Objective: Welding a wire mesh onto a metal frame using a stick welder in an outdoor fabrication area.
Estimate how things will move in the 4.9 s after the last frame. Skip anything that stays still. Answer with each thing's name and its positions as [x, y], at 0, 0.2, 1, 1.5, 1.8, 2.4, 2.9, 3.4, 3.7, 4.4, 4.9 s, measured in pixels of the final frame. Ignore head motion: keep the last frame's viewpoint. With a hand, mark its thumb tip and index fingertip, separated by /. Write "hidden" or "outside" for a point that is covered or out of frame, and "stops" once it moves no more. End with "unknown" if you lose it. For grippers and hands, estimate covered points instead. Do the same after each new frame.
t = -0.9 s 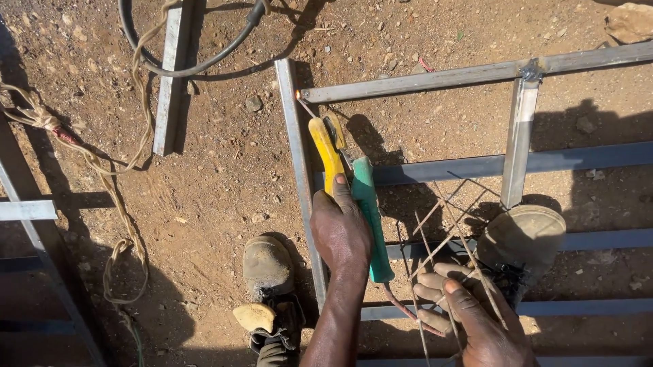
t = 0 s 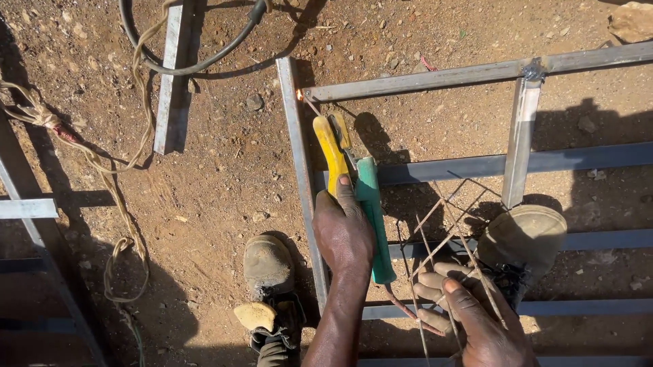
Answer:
yellow and green electrode holder: [357, 194] [357, 194] [357, 195] [361, 199] [360, 208] [326, 214] [334, 208] [335, 202] [334, 201] [314, 231] [333, 219]
wire mesh piece: [449, 270] [448, 270] [448, 271] [448, 271] [447, 273] [367, 135] [379, 141] [383, 135] [384, 135] [380, 156] [378, 146]
left hand: [338, 178]/[346, 210] [334, 177]/[344, 209] [335, 177]/[344, 210] [340, 184]/[346, 216] [336, 194]/[352, 204] [296, 208]/[317, 219] [305, 199]/[328, 201] [306, 191]/[330, 194] [307, 192]/[316, 213] [283, 232]/[300, 249] [303, 213]/[319, 229]
right hand: [438, 280]/[431, 246] [439, 282]/[432, 248] [439, 285]/[431, 248] [442, 286]/[433, 246] [445, 290]/[436, 250] [392, 166]/[387, 140] [405, 167]/[403, 144] [413, 157]/[409, 138] [412, 156]/[408, 140] [421, 216]/[376, 193] [404, 190]/[438, 183]

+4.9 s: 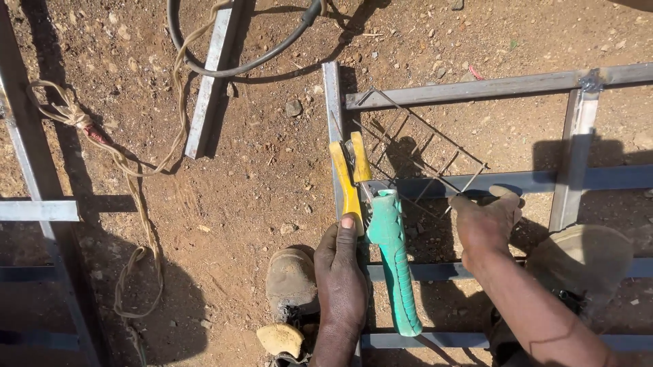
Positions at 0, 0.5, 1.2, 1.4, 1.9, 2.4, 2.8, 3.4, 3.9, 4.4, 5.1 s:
yellow and green electrode holder: [381, 224] [393, 207] [392, 200] [398, 195] [396, 200] [395, 196] [399, 193] [398, 192] [397, 198] [400, 192] [387, 212]
wire mesh piece: [420, 153] [457, 153] [466, 146] [466, 141] [472, 142] [467, 142] [468, 142] [468, 141] [467, 147] [453, 144] [445, 140]
left hand: [349, 217]/[365, 235] [361, 197]/[379, 215] [359, 182]/[378, 207] [363, 183]/[382, 210] [361, 182]/[380, 210] [364, 180]/[379, 212] [365, 177]/[378, 209] [361, 177]/[378, 210] [363, 183]/[379, 213] [371, 181]/[381, 212] [358, 200]/[373, 227]
right hand: [450, 199]/[486, 193] [511, 181]/[509, 182] [526, 158]/[531, 168] [529, 149]/[539, 159] [530, 144]/[530, 169] [534, 149]/[516, 160] [530, 149]/[515, 154] [533, 150]/[523, 163] [529, 156]/[529, 165] [520, 153]/[508, 156] [505, 145]/[494, 151]

